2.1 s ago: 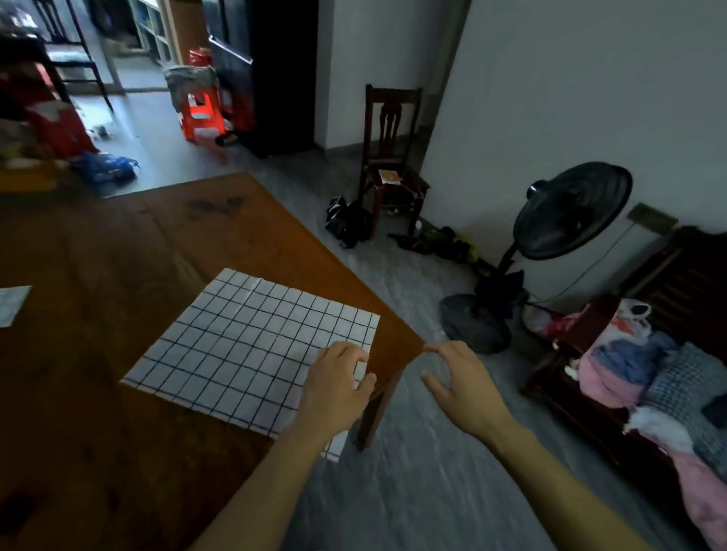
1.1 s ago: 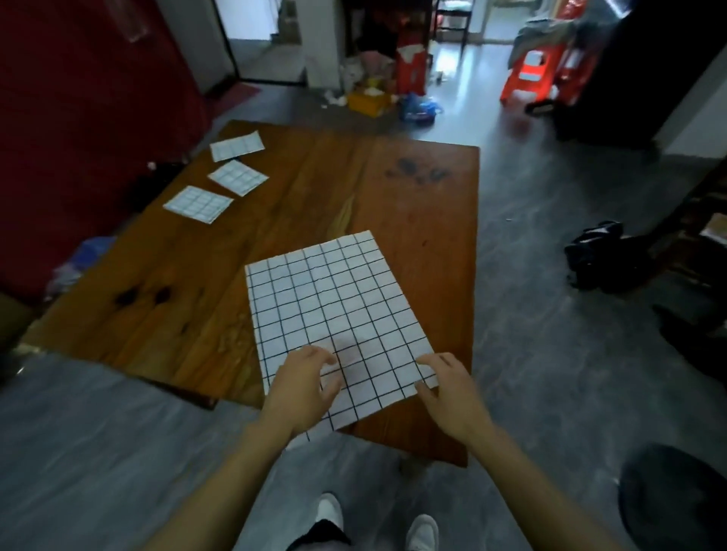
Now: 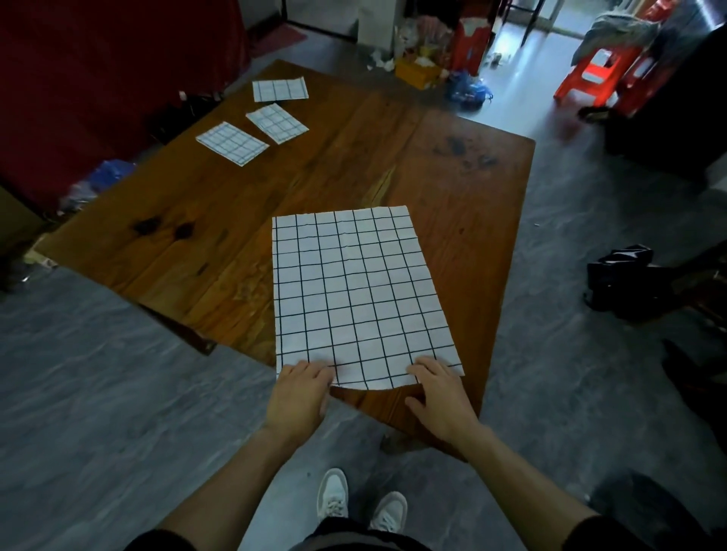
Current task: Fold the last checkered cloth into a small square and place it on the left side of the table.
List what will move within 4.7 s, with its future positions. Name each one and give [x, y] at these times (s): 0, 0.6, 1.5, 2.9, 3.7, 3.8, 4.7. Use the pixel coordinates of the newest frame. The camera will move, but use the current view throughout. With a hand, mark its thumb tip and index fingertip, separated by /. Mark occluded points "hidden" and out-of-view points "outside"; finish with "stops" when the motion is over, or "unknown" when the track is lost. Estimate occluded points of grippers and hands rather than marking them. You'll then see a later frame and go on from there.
white checkered cloth: [358, 293] [353, 286] [393, 319] [415, 311] [404, 307] stops
left hand: [323, 405]/[327, 391] [331, 347]/[331, 350] [385, 376]/[385, 376] [352, 302]/[359, 294] [346, 301]/[334, 277] [351, 310]/[341, 288] [373, 375]/[358, 357]
right hand: [405, 395]/[406, 363] [396, 364]/[399, 343] [484, 371]/[483, 370] [484, 242]/[472, 244] [445, 255]/[433, 241] [440, 265]/[428, 250] [435, 330]/[421, 300]

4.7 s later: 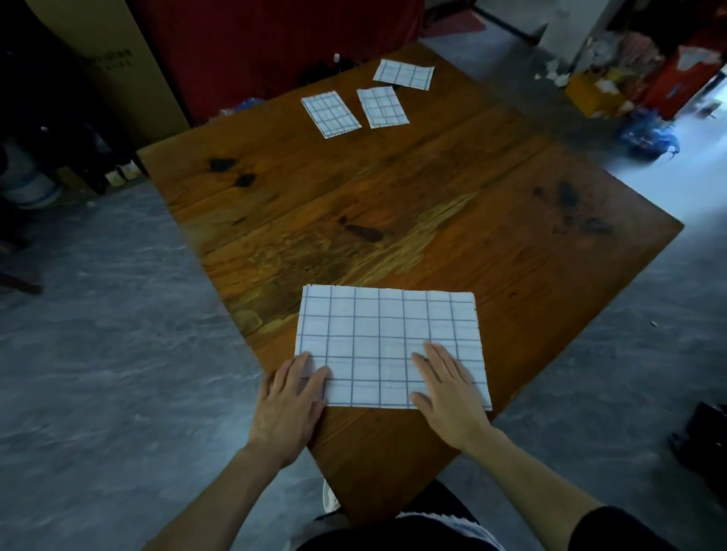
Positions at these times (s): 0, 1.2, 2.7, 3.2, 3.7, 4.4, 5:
white checkered cloth: [391, 344] [391, 344] [391, 344] [392, 347] [392, 347] [395, 329] [444, 345]
left hand: [322, 397]/[321, 371] [370, 410]/[376, 384] [361, 406]/[368, 379] [339, 407]/[354, 373] [343, 391]/[344, 385] [362, 344]/[364, 318] [359, 323]/[357, 322]
right hand: [411, 388]/[416, 349] [476, 398]/[476, 371] [407, 391]/[407, 364] [407, 397]/[406, 368] [401, 398]/[404, 367] [422, 331]/[413, 322] [503, 343]/[494, 351]

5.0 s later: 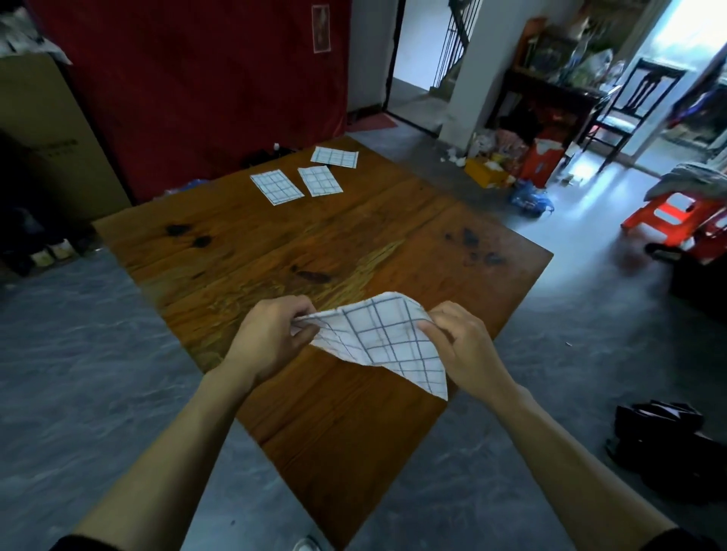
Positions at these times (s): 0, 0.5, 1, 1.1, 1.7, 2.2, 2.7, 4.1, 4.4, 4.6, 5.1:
white checkered cloth: [384, 336] [398, 363] [372, 406] [362, 399] [334, 374] [337, 370] [338, 372] [351, 376] [349, 383] [352, 388] [348, 398]
left hand: [316, 327]/[314, 325] [340, 345]/[332, 344] [298, 333]/[292, 331] [292, 318]/[285, 317] [280, 308]/[276, 310] [284, 308]/[284, 304] [322, 367]/[316, 358] [330, 354]/[332, 323] [310, 356]/[315, 339] [314, 375]/[321, 355] [356, 441]/[345, 416]
right hand: [421, 320]/[418, 330] [467, 336]/[462, 331] [433, 320]/[428, 319] [418, 311]/[414, 309] [382, 307]/[381, 306] [380, 319]/[376, 309] [374, 309]/[368, 304] [383, 323]/[378, 317] [392, 340]/[387, 332] [395, 352]/[394, 342] [416, 386]/[399, 375]

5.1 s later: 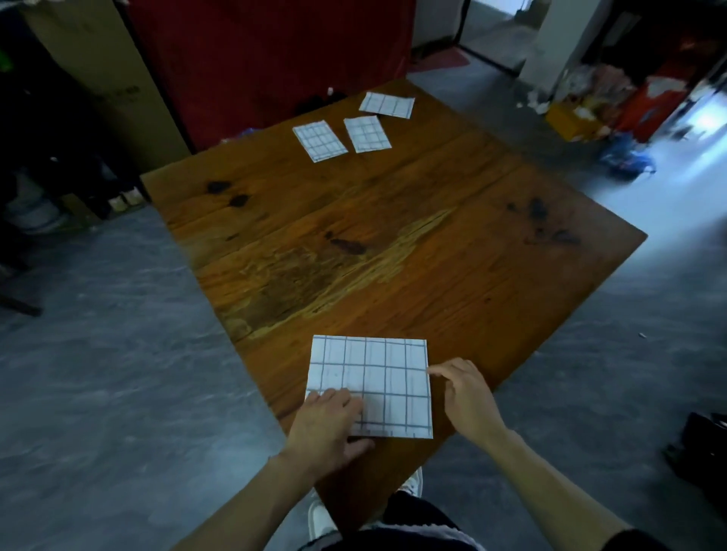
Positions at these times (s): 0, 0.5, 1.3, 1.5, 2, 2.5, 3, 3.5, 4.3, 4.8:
white checkered cloth: [369, 385] [371, 386] [371, 385] [371, 385] [371, 385] [371, 385] [373, 386] [372, 384] [379, 341] [381, 334]
left hand: [371, 436]/[363, 406] [354, 379]/[350, 344] [373, 363]/[372, 330] [358, 368]/[352, 334] [340, 362]/[334, 326] [352, 352]/[352, 331] [353, 354]/[357, 328] [362, 338]/[367, 319] [343, 342]/[340, 332] [344, 319]/[345, 309]
right hand: [446, 383]/[428, 368] [402, 375]/[404, 350] [379, 371]/[380, 341] [383, 371]/[390, 338] [399, 360]/[409, 327] [417, 356]/[423, 329] [415, 349]/[416, 326] [376, 347]/[372, 335] [408, 331]/[404, 324] [416, 330]/[416, 327]

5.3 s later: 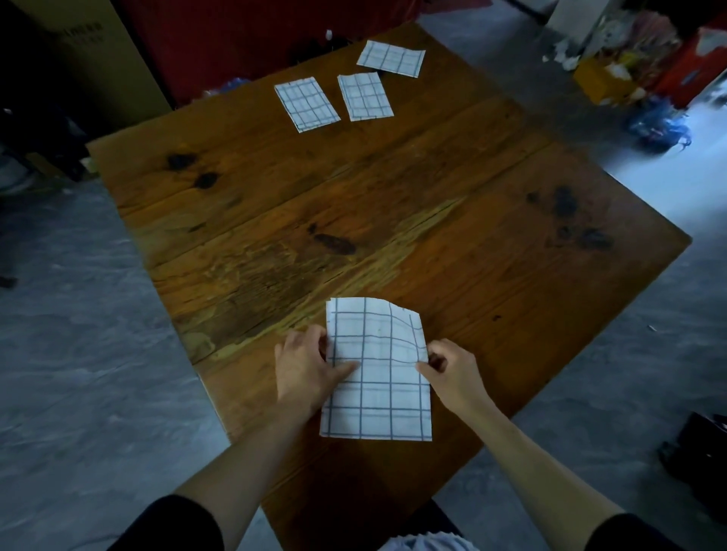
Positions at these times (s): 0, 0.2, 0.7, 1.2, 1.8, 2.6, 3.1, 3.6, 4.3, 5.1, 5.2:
white checkered cloth: [376, 368] [378, 369] [377, 397] [376, 405] [375, 406] [375, 406] [377, 405] [371, 398] [324, 431] outside outside
left hand: [356, 359]/[330, 342] [346, 350]/[331, 347] [329, 367]/[331, 364] [343, 384]/[349, 365] [354, 421]/[346, 368] [349, 400]/[348, 362] [346, 389]/[351, 356] [349, 367]/[350, 364] [281, 391]/[276, 397] outside outside
right hand: [418, 364]/[422, 364] [419, 365]/[422, 364] [427, 371]/[425, 364] [411, 385]/[406, 361] [393, 413]/[410, 368] [410, 400]/[412, 364] [411, 389]/[401, 356] [401, 371]/[400, 368] [376, 400]/[374, 401] [271, 533]/[273, 530] outside

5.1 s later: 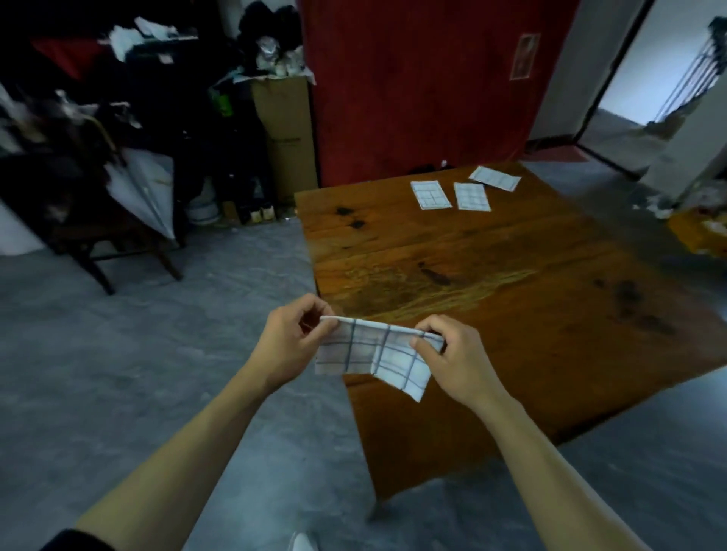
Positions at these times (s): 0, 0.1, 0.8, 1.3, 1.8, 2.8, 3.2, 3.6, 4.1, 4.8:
white checkered cloth: [377, 353] [353, 347] [164, 259] [174, 196] [203, 140] [282, 85] [321, 74] [346, 80] [347, 101] [385, 131]
left hand: [335, 318]/[331, 323] [312, 308]/[308, 314] [149, 261]/[140, 251] [154, 194]/[145, 193] [188, 139]/[182, 140] [279, 84]/[273, 83] [319, 78]/[315, 73] [351, 85]/[349, 81] [354, 99]/[355, 97] [394, 125]/[393, 124]
right hand: [412, 338]/[413, 337] [389, 335]/[390, 336] [201, 248]/[198, 250] [205, 192]/[204, 191] [232, 140]/[230, 137] [303, 88]/[303, 90] [337, 77]/[337, 77] [353, 75]/[353, 77] [351, 98]/[351, 95] [378, 135]/[378, 133]

